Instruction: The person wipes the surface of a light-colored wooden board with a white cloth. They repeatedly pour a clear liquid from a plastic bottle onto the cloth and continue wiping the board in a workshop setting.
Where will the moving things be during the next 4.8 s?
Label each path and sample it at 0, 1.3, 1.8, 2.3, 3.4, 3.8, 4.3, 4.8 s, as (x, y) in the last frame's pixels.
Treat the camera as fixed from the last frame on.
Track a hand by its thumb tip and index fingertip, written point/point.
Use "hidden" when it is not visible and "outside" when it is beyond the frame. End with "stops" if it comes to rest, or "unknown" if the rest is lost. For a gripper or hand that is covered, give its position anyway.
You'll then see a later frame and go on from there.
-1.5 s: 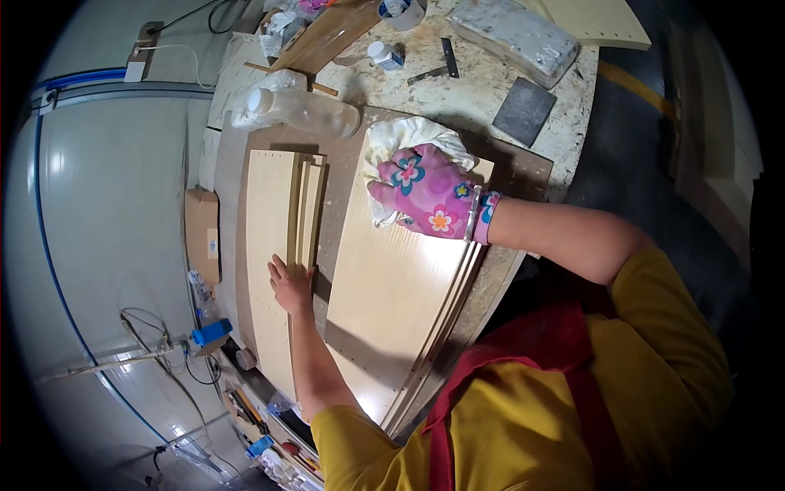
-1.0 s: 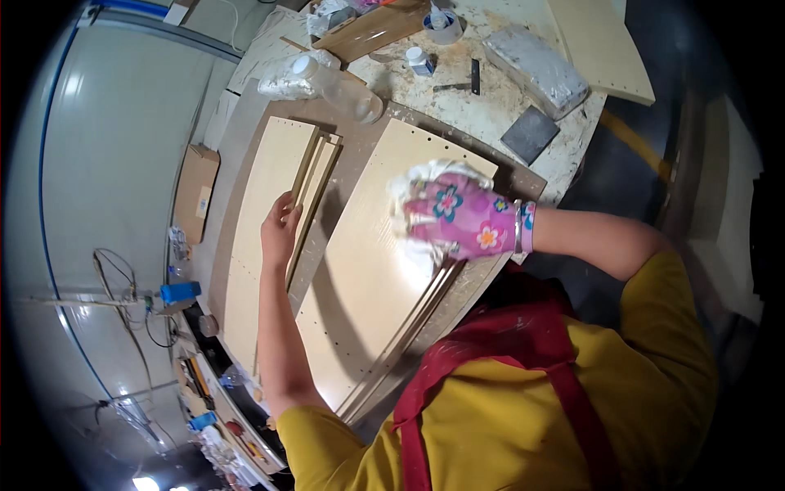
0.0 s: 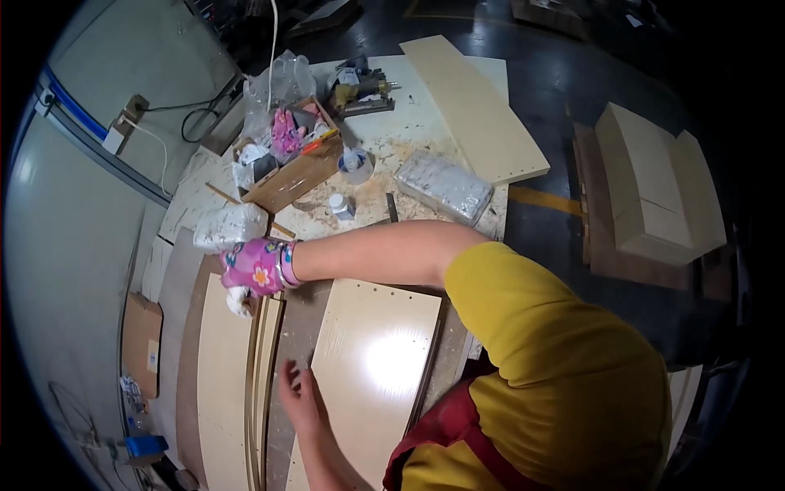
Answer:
white cloth: (239, 298) (356, 320) (343, 314) (363, 297) (476, 228) (376, 389) (378, 287) (321, 279)
clear plastic bottle: hidden (267, 345) (307, 341) (299, 327) (309, 200) stops
left hand: (304, 372)/(290, 360) (228, 374)/(240, 335) (258, 368)/(266, 336) (275, 353)/(270, 319) (284, 349)/(272, 335) (317, 411)/(297, 402) (315, 406)/(299, 397) (342, 328)/(329, 342)
right hand: (252, 293)/(237, 286) (371, 282)/(346, 290) (347, 290)/(333, 304) (376, 280)/(366, 297) (517, 206)/(481, 203) (391, 402)/(383, 389) (387, 299)/(385, 289) (343, 287)/(334, 268)

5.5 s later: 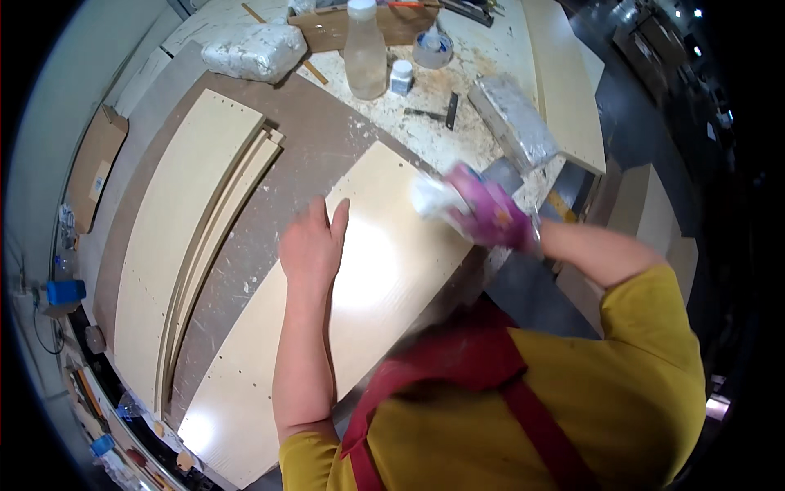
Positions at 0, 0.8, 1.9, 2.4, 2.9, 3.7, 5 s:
white cloth: (433, 196) (414, 196) (411, 269) (366, 325) (442, 258) (332, 375) (325, 389)
left hand: (344, 207)/(320, 220) (339, 199)/(315, 215) (204, 369)/(199, 358) (201, 370)/(202, 361) (201, 374)/(203, 372) stops
right hand: (443, 211)/(437, 186) (429, 211)/(426, 184) (418, 290)/(417, 258) (372, 345)/(369, 331) (452, 270)/(453, 250) (352, 390)/(331, 370) (352, 403)/(333, 402)

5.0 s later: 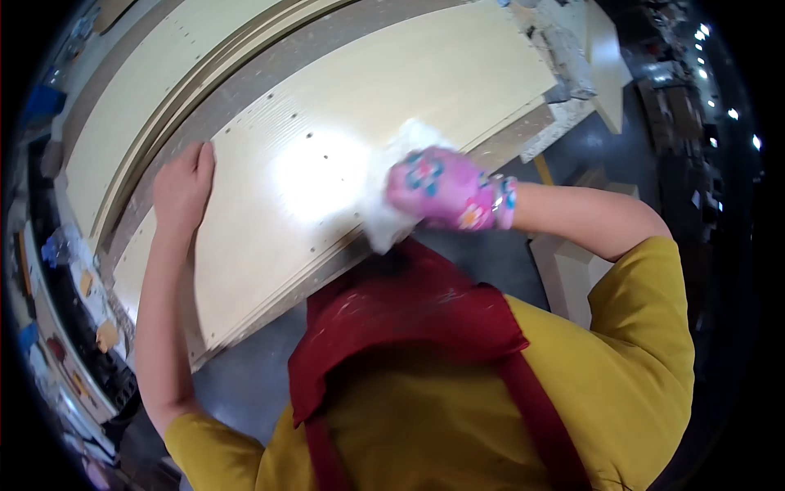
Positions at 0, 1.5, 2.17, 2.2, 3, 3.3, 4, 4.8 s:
white cloth: (390, 184) (336, 181) (286, 243) (266, 259) (359, 190) (388, 174) (487, 113) (496, 107)
left hand: (209, 144)/(202, 156) (145, 222)/(138, 212) (203, 173)/(191, 159) (204, 173)/(191, 159) (198, 179)/(187, 157) (196, 180)/(184, 158) (194, 183)/(185, 160) (188, 191)/(180, 167)
right hand: (417, 213)/(398, 202) (352, 200)/(355, 178) (301, 267)/(295, 241) (287, 283)/(278, 257) (359, 213)/(369, 176) (395, 202)/(407, 164) (483, 137)/(503, 117) (494, 132)/(513, 113)

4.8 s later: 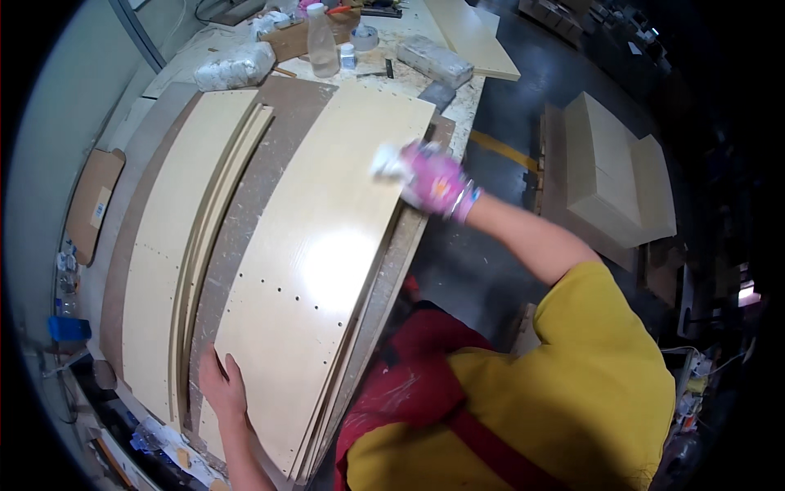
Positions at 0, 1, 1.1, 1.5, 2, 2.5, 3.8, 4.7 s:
white cloth: (390, 163) (232, 322) (240, 290) (216, 363) (249, 453) (196, 433) (170, 382) (378, 139)
left hand: (227, 359)/(212, 346) (355, 283)/(345, 253) (341, 289)/(323, 261) (324, 316)/(303, 293) (316, 300)/(314, 281) (307, 314)/(284, 286) (306, 308)/(289, 289) (348, 117)/(356, 126)
right hand: (404, 182)/(405, 156) (245, 309)/(230, 306) (246, 285)/(233, 284) (222, 358)/(209, 360) (253, 443)/(241, 449) (203, 427)/(194, 423) (159, 382)/(161, 378) (395, 115)/(368, 116)

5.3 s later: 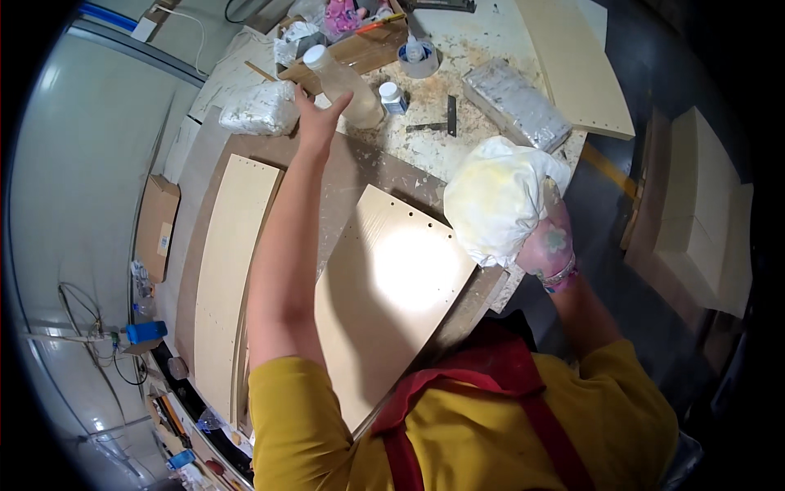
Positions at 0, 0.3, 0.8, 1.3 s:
white cloth: (500, 200) (478, 192) (436, 180) (422, 205)
clear plastic bottle: (346, 88) (342, 90) (343, 205) (283, 231)
left hand: (346, 93)/(304, 85) (358, 96)/(324, 86) (333, 234)/(344, 174) (293, 230)/(332, 194)
right hand: (552, 180)/(507, 167) (532, 178)/(494, 164) (458, 157)/(429, 154) (448, 173)/(416, 172)

